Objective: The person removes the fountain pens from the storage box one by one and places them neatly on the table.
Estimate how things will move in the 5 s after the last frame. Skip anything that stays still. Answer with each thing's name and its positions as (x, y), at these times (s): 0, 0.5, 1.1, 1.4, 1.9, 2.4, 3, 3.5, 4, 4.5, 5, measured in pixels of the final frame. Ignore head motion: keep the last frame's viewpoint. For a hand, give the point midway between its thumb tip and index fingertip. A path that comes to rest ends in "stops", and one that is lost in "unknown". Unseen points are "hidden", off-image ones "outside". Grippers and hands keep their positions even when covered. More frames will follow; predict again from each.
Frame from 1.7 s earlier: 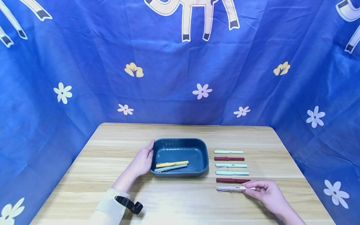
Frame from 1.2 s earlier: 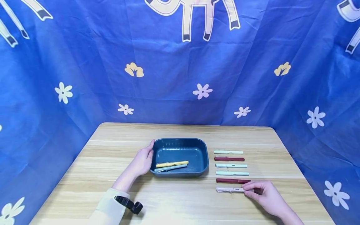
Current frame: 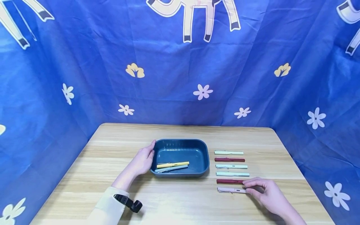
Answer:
yellow fountain pen: (173, 164) (173, 164) (173, 164) (173, 164) (173, 164) (173, 164) (172, 166) (173, 163) (175, 158) (179, 153) (186, 151)
right hand: (236, 189) (225, 171) (198, 153) (187, 150) (176, 152) (168, 161) (168, 165) (168, 163) (169, 157) (175, 152) (183, 150)

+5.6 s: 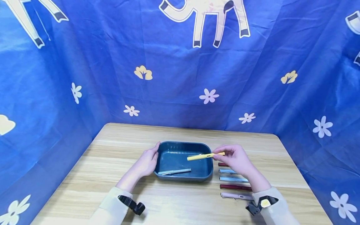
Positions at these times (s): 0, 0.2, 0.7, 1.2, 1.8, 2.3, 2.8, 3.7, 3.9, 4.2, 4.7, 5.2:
yellow fountain pen: (206, 156) (211, 158) (223, 168) (234, 178) (240, 194) (243, 202) (245, 207) (250, 207) (230, 207) stops
right hand: (204, 155) (209, 159) (222, 169) (232, 179) (238, 196) (239, 204) (241, 208) (241, 207) (241, 203) (236, 190) (215, 171) (196, 163)

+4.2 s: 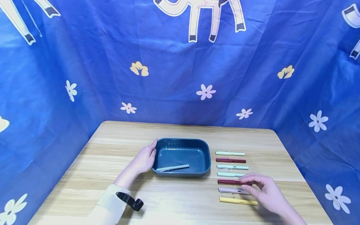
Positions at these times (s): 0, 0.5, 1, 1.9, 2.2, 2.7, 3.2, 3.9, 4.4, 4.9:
light blue fountain pen: (173, 167) (173, 167) (173, 167) (173, 167) (171, 168) (172, 168) (172, 167) (175, 162) (183, 155) (201, 150)
right hand: (233, 186) (212, 167) (193, 159) (169, 167) (168, 170) (168, 170) (167, 168) (169, 162) (179, 154) (198, 149)

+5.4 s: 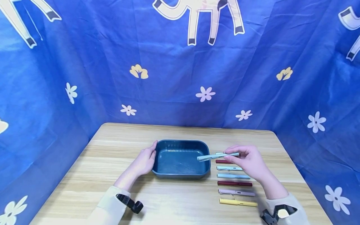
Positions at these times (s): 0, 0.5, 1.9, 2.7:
light blue fountain pen: (218, 156) (233, 173) (240, 211) (241, 211)
right hand: (216, 156) (232, 174) (240, 213) (239, 215)

